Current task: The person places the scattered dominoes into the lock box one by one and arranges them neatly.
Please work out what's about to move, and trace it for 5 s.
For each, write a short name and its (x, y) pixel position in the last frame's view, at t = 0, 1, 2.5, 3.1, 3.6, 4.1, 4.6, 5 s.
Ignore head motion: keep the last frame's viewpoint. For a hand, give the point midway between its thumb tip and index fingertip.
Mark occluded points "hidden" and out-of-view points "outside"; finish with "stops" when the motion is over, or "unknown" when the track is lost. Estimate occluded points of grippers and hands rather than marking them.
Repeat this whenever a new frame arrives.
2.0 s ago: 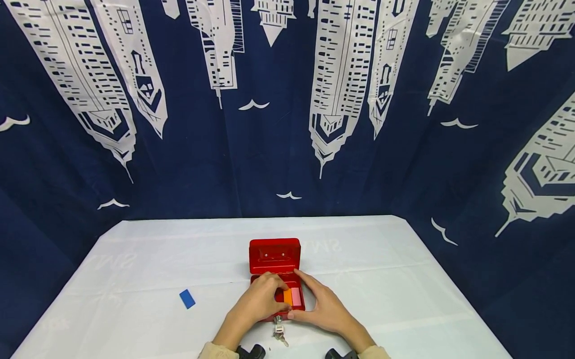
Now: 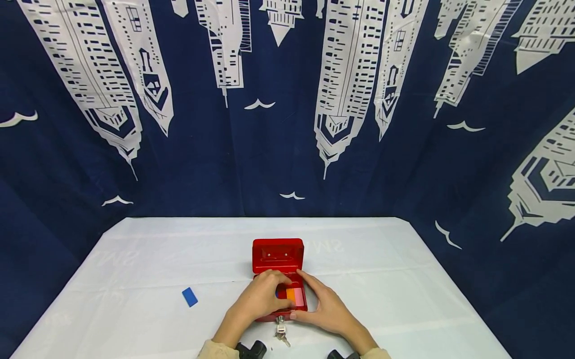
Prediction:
left hand: (299, 295) (286, 287) (242, 267) (223, 267) (212, 270) (204, 278) (199, 288) (199, 293)

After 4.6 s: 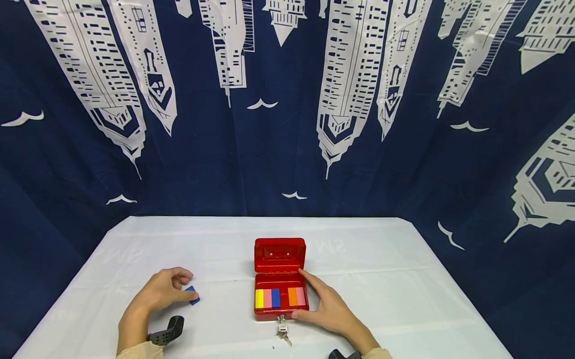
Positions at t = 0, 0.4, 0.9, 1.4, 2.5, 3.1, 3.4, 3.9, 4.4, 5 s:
blue domino: (192, 295) (192, 294) (191, 292) (193, 289) (204, 276) (213, 271) (217, 270) (227, 267) (236, 266) (250, 268)
left hand: (201, 286) (201, 292) (200, 293) (202, 290) (212, 279) (221, 273) (225, 272) (235, 269) (245, 267) (258, 269)

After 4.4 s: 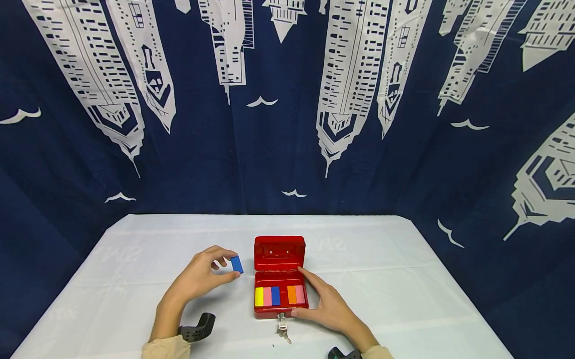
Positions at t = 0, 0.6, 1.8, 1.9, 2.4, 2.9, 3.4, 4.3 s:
blue domino: (236, 265) (250, 267) (274, 279) (274, 280) (283, 287) (284, 290) stops
left hand: (245, 266) (258, 268) (281, 280) (282, 281) (290, 289) (291, 292) (291, 295) (291, 296)

